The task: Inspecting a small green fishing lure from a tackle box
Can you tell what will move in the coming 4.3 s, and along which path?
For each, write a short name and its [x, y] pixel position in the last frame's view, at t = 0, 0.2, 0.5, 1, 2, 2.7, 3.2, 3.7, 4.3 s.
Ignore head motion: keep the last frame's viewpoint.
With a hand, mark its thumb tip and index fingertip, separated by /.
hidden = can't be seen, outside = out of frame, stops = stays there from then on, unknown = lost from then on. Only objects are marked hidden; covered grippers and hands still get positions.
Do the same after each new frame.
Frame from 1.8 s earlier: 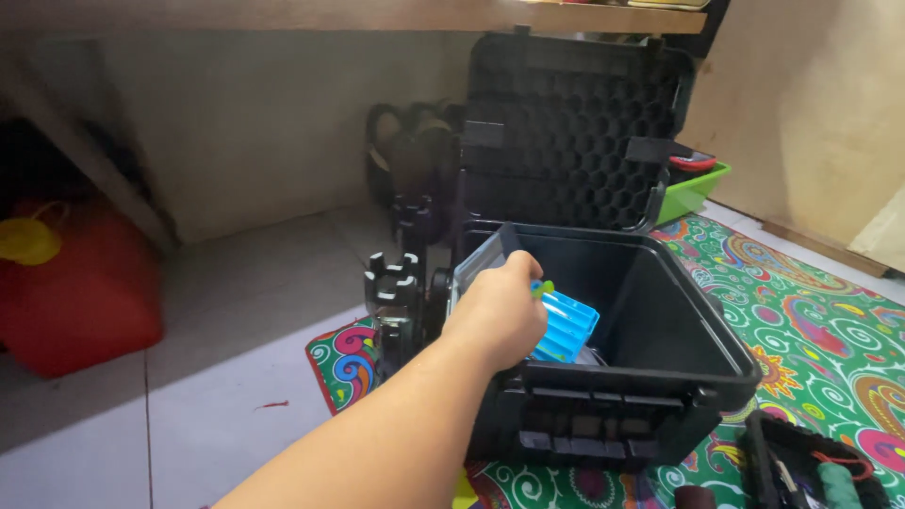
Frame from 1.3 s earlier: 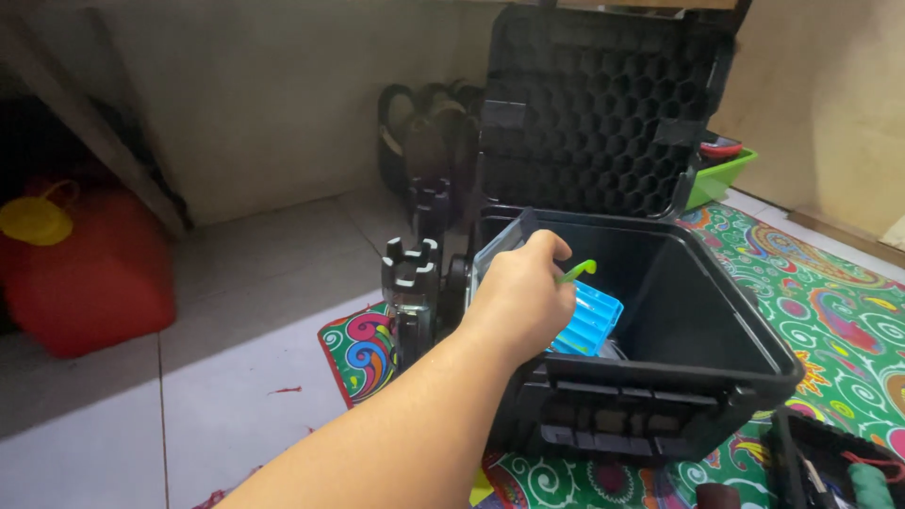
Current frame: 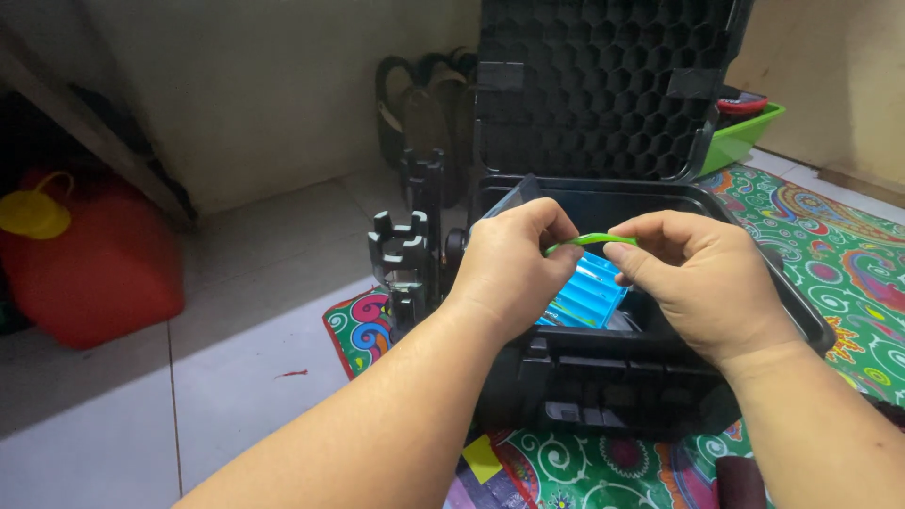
green soft fishing lure with hook: [583, 240] [583, 240] [584, 242] [583, 240] [580, 239] [583, 251] [603, 236] [612, 233] [611, 242]
left hand: [567, 258]/[569, 248] [567, 257]/[568, 248] [568, 259]/[569, 249] [567, 257]/[568, 248] [566, 255]/[567, 249] [580, 267]/[575, 251] [573, 244]/[569, 248] [575, 247]/[570, 251] [587, 261]/[582, 256]
right hand: [618, 255]/[611, 245] [622, 255]/[623, 233] [622, 255]/[630, 245] [616, 264]/[630, 223] [628, 251]/[621, 251] [614, 250]/[603, 251] [631, 232]/[615, 242] [624, 256]/[618, 205] [610, 265]/[605, 213]

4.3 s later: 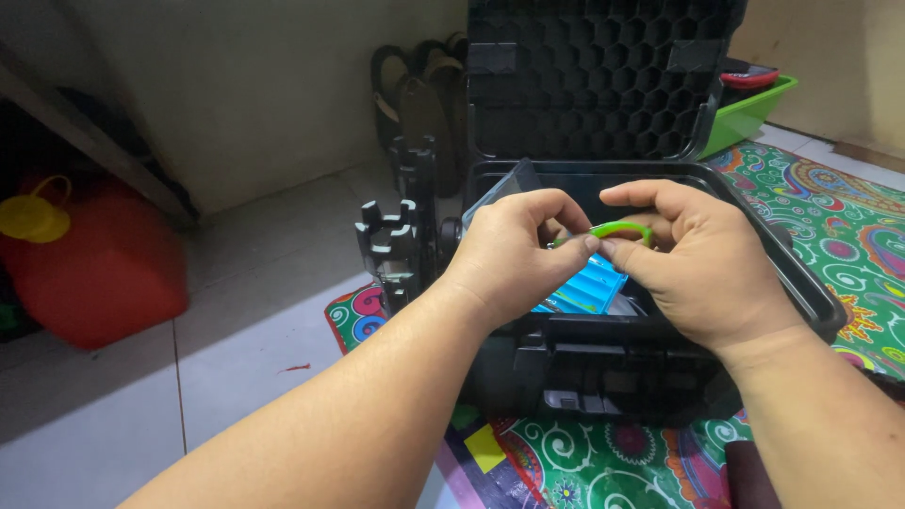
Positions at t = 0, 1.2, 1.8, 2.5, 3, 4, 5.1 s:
green soft fishing lure with hook: [611, 228] [609, 227] [607, 230] [613, 232] [601, 234] [598, 219] [588, 224]
left hand: [586, 248]/[581, 243] [586, 229]/[583, 251] [582, 224]/[587, 249] [573, 250]/[578, 273] [575, 251]/[573, 265] [569, 240]/[568, 245] [562, 240]/[577, 258]
right hand: [610, 252]/[604, 197] [617, 244]/[606, 205] [613, 249]/[603, 209] [619, 246]/[602, 209] [624, 233]/[600, 223] [634, 215]/[625, 196] [604, 241]/[602, 228]

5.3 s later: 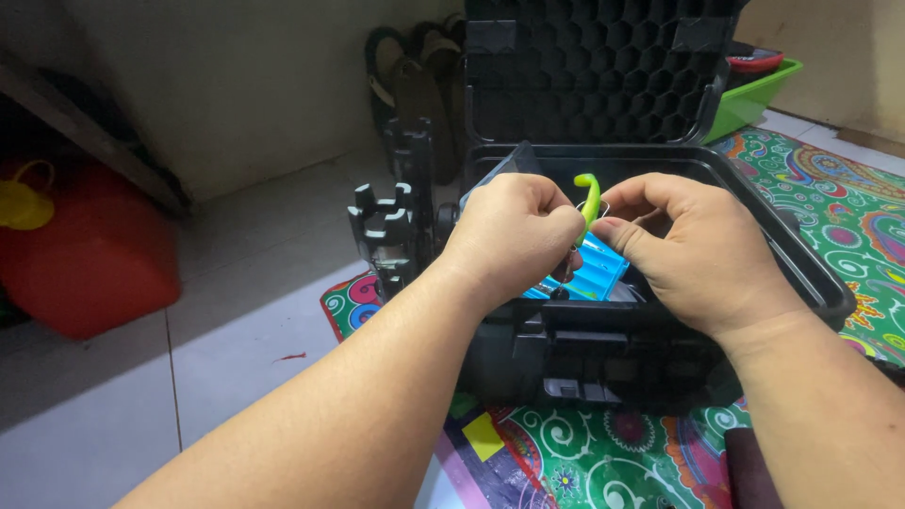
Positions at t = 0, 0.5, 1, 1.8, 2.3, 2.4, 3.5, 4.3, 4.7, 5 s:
green soft fishing lure with hook: [591, 204] [592, 203] [595, 215] [604, 210] [603, 217] [606, 216] [600, 230] [605, 207] [601, 207] [592, 215]
left hand: [559, 222]/[575, 243] [560, 221]/[574, 243] [563, 224]/[578, 247] [588, 231]/[578, 262] [568, 233]/[578, 265] [569, 234]/[580, 263] [567, 235]/[582, 257] [576, 228]/[569, 240] [583, 231]/[571, 224] [587, 234]/[573, 224]
right hand: [605, 231]/[603, 212] [609, 225]/[597, 203] [620, 209]/[607, 237] [631, 202]/[612, 233] [620, 242]/[620, 186] [621, 242]/[609, 164] [621, 228]/[610, 229] [675, 206]/[651, 183] [639, 201]/[639, 182] [618, 226]/[603, 205]

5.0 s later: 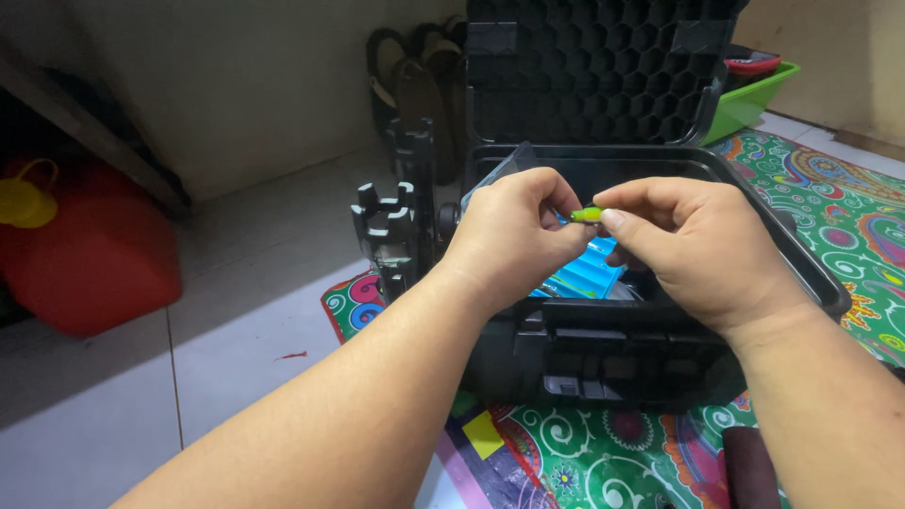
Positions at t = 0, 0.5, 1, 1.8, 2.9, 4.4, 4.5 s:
green soft fishing lure with hook: [588, 215] [600, 212] [602, 213] [602, 212] [600, 211] [615, 205] [618, 203]
left hand: [584, 234]/[570, 224] [579, 235]/[570, 234] [560, 234]/[573, 239] [569, 236]/[579, 240] [570, 218]/[582, 235] [573, 250]/[588, 244] [577, 248]/[583, 256]
right hand: [615, 226]/[599, 205] [616, 222]/[609, 200] [621, 219]/[614, 199] [620, 220]/[610, 198] [623, 215]/[615, 194] [639, 208]/[628, 173] [641, 208]/[633, 166]

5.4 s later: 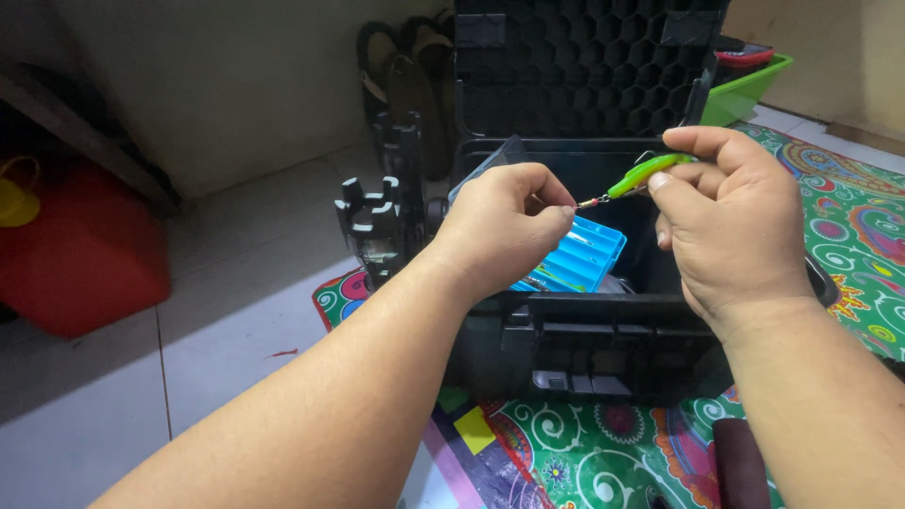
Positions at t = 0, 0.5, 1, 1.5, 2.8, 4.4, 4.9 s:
green soft fishing lure with hook: [636, 177] [604, 190] [599, 200] [590, 194] [583, 207] [572, 210] [564, 211]
dark brown sandpaper roll: [738, 465] [738, 465] [738, 465] [738, 465] [738, 465] [738, 465] [689, 369]
left hand: [556, 224]/[566, 221] [588, 224]/[584, 212] [572, 222]/[585, 215] [563, 214]/[565, 213] [563, 210]/[562, 209] [550, 204]/[553, 210] [544, 199]/[551, 209]
right hand: [661, 180]/[666, 141] [618, 213]/[612, 165] [623, 195]/[608, 184] [644, 183]/[638, 170] [608, 212]/[592, 193] [875, 341]/[878, 361] unknown

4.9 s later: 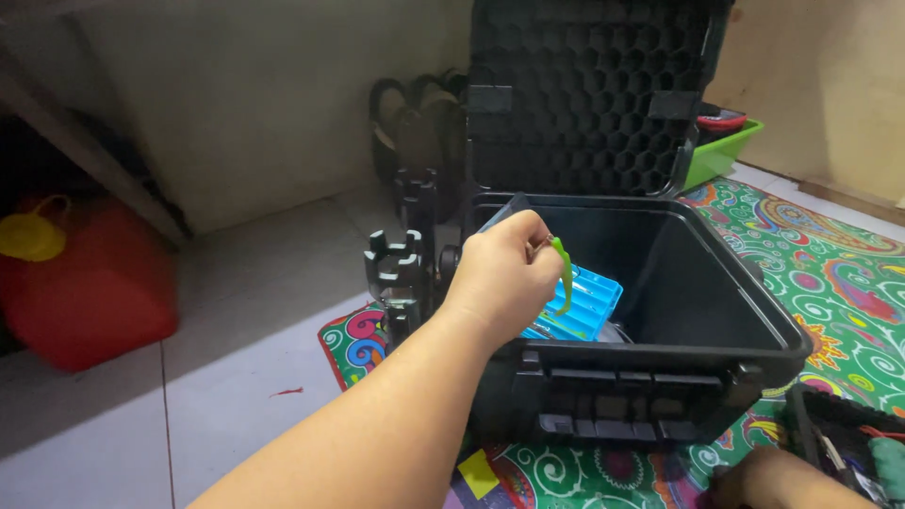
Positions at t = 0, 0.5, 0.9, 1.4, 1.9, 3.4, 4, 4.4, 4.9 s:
green soft fishing lure with hook: [564, 266] [562, 261] [558, 237] [554, 237] stops
dark brown sandpaper roll: [686, 421] [636, 331] [595, 258] [602, 266] [604, 256] [600, 259] [600, 261] [600, 265] [600, 254]
left hand: [547, 255]/[553, 263] [553, 250]/[551, 254] [546, 247]/[549, 249] [543, 239]/[540, 239] [544, 243]/[539, 242] [545, 244]/[546, 245] [545, 245]/[546, 243] stops

